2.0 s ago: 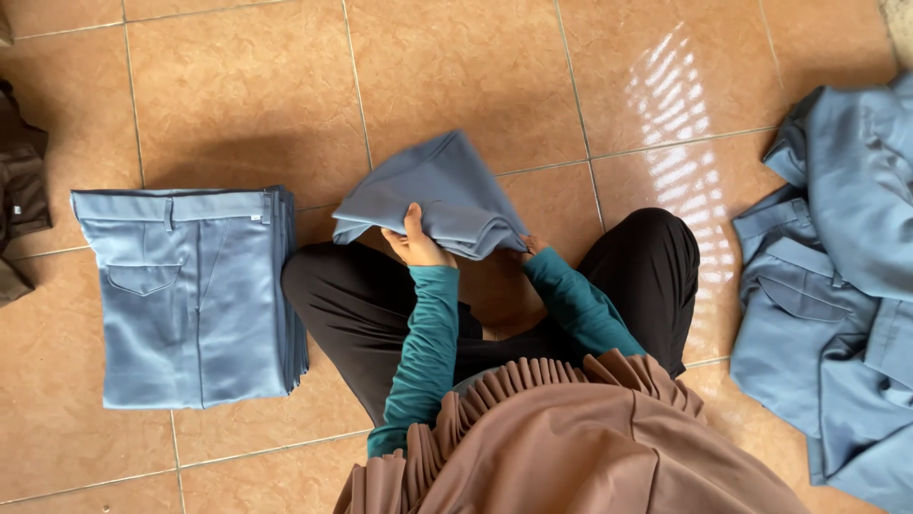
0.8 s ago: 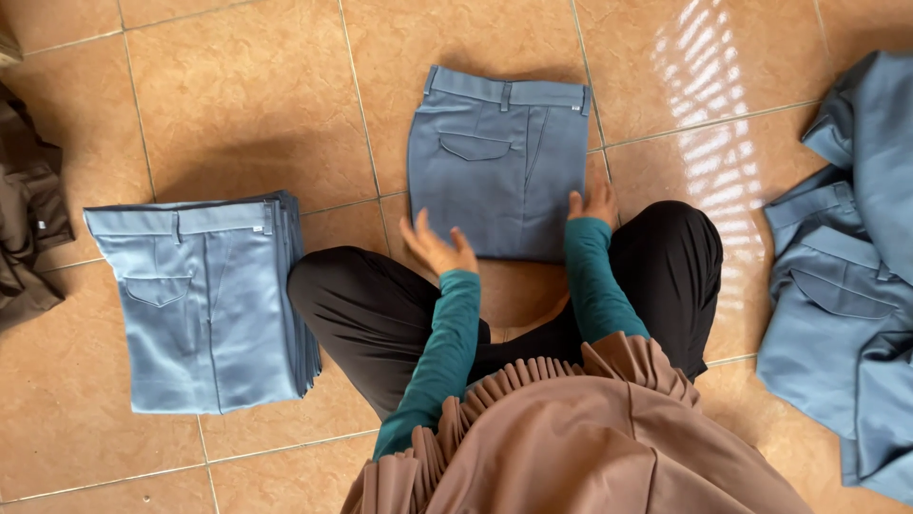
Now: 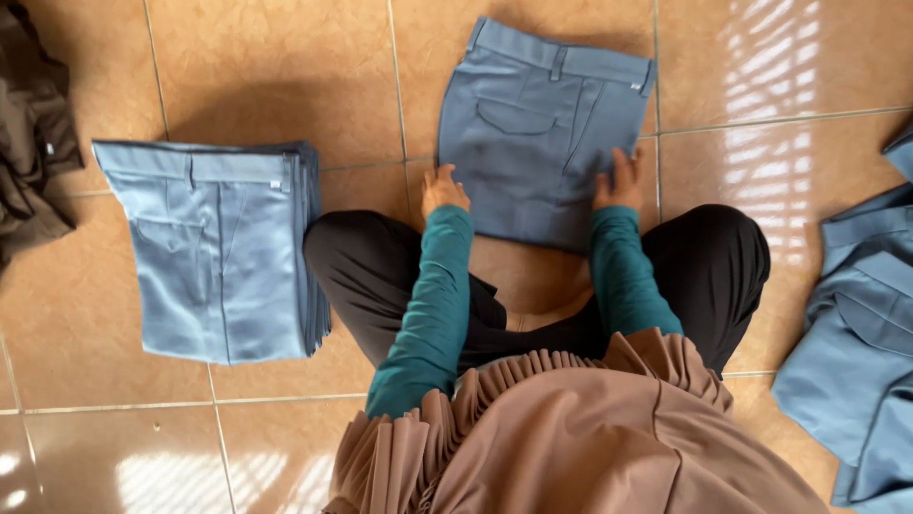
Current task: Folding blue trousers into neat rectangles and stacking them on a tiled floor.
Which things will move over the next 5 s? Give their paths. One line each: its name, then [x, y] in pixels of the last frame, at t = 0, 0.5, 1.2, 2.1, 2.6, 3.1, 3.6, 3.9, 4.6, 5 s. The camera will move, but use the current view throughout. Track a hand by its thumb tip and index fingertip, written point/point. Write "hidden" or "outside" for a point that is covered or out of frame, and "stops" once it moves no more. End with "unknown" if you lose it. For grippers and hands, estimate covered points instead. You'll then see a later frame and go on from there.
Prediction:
blue trousers: [542, 136] [546, 137] [543, 138] [547, 141] [533, 137] [286, 138] [205, 248] [219, 243] [197, 259] [200, 258]
left hand: [460, 186]/[455, 168] [429, 200]/[427, 198] [442, 174]/[432, 176] [486, 128]/[462, 129] [472, 108]/[452, 111] [205, 113]/[183, 116] [123, 255]/[104, 260] [152, 254]/[115, 255] [248, 207]/[211, 205] [250, 208]/[215, 206]
right hand: [600, 173]/[616, 145] [615, 207]/[618, 201] [626, 199]/[630, 199] [596, 148]/[622, 147] [580, 129]/[612, 116] [370, 154]/[381, 123] [273, 258]/[286, 216] [291, 255]/[304, 213] [258, 201]/[234, 167] [258, 203]/[238, 168]

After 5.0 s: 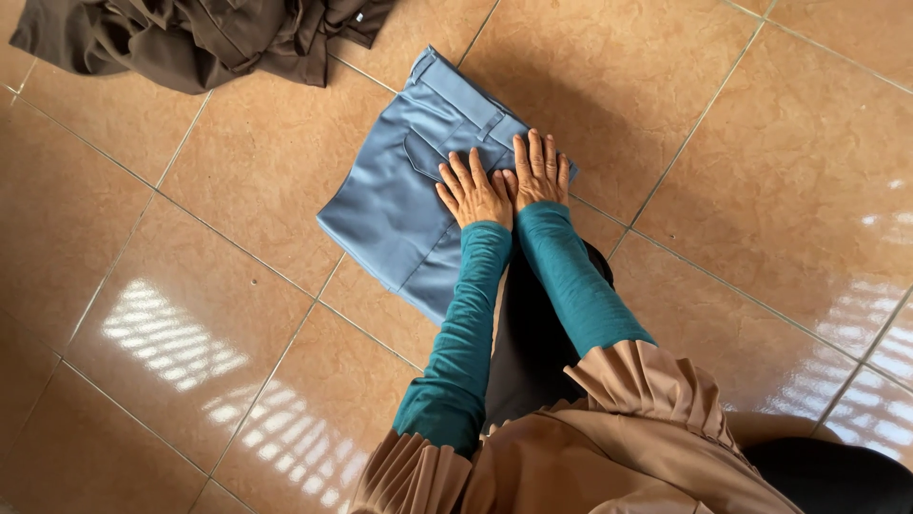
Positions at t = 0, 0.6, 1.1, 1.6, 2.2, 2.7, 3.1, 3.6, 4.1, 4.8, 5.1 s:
left hand: [499, 174]/[472, 151] [508, 174]/[485, 148] [550, 176]/[530, 145] [639, 205]/[631, 170] [818, 327]/[834, 298] outside outside outside outside outside outside/[900, 385]
right hand: [504, 174]/[516, 138] [514, 171]/[529, 133] [555, 174]/[577, 137] [643, 205]/[675, 176] [815, 329]/[864, 325] outside outside outside outside outside outside

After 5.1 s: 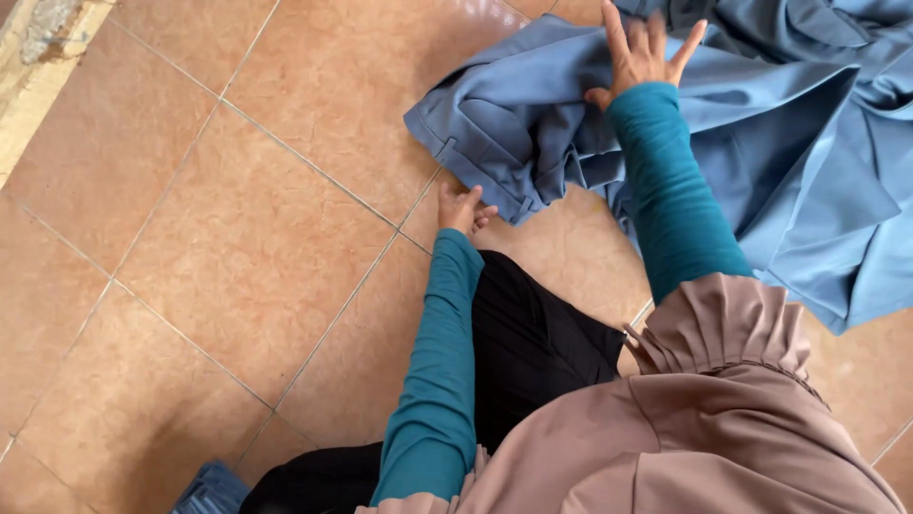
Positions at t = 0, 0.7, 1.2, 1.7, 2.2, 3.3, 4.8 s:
blue trousers: [613, 114] [569, 56] [570, 166] [554, 156] [531, 177] [422, 240] [333, 343]
left hand: [477, 189]/[443, 183] [401, 82]/[392, 68] [356, 218]/[356, 206] [401, 166]/[389, 168] [349, 151]/[350, 152] [305, 304]/[315, 306] [330, 349]/[356, 350]
right hand: [587, 110]/[603, 14] [659, 90]/[675, 47] [537, 170]/[533, 162] [504, 84]/[476, 73] [439, 157]/[445, 142] [387, 306]/[392, 306] [356, 374]/[335, 406]

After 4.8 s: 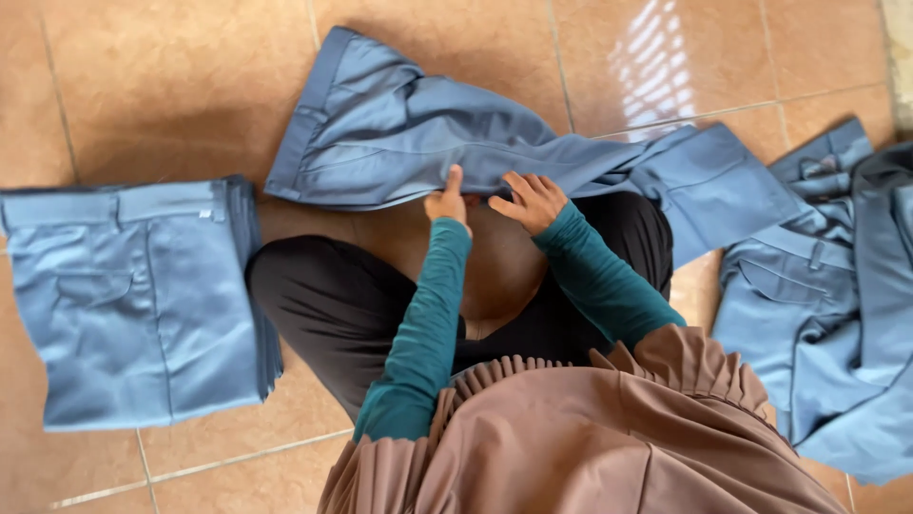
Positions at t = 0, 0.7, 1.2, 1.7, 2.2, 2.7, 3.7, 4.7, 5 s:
blue trousers: [506, 150] [503, 136] [489, 133] [433, 83] [368, 113] [362, 106] [395, 105] [390, 115] [385, 114]
left hand: [460, 162]/[458, 186] [359, 135]/[371, 156] [328, 122]/[333, 152] [199, 28]/[216, 35] [314, 157]/[297, 137] [421, 203]/[423, 180] [415, 185]/[417, 179] [430, 206]/[430, 204] [429, 208]/[431, 184]
right hand: [520, 186]/[491, 194] [621, 105]/[613, 93] [566, 147]/[567, 136] [588, 97]/[597, 90] [500, 198]/[492, 192] [571, 144]/[572, 119] [615, 128]/[620, 121] [601, 154]/[613, 147] [584, 161]/[618, 159]

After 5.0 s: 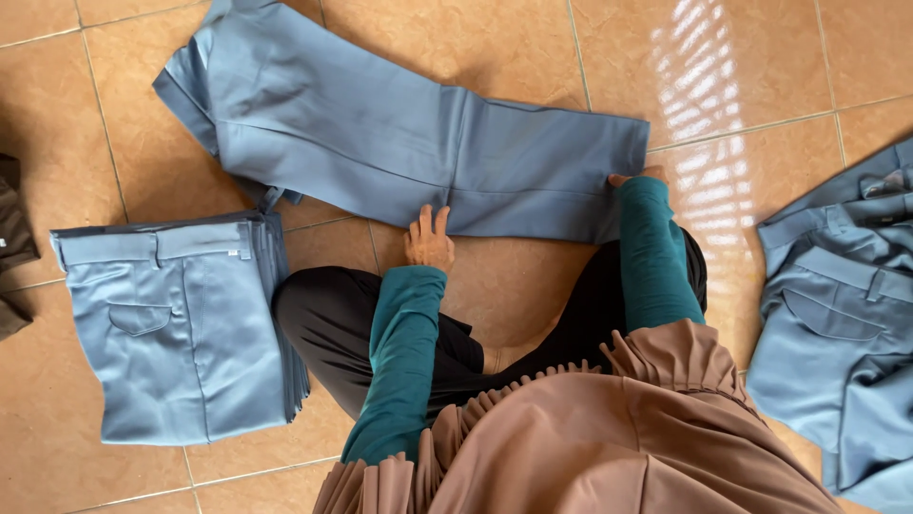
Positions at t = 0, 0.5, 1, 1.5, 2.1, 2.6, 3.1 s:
blue trousers: [399, 140] [440, 138] [429, 146] [429, 144] [424, 139] [549, 176] [490, 167]
left hand: [443, 234]/[444, 211] [480, 238]/[480, 199] [547, 262]/[539, 268] [449, 190]/[435, 198] [422, 213]/[403, 172] [567, 286]/[567, 244] [556, 263]/[543, 275]
right hand: [606, 180]/[643, 176] [704, 159]/[712, 141] [589, 93]/[613, 63] [580, 204]/[601, 190] [601, 188]/[613, 185] [732, 158]/[744, 161] [531, 192]/[536, 176]

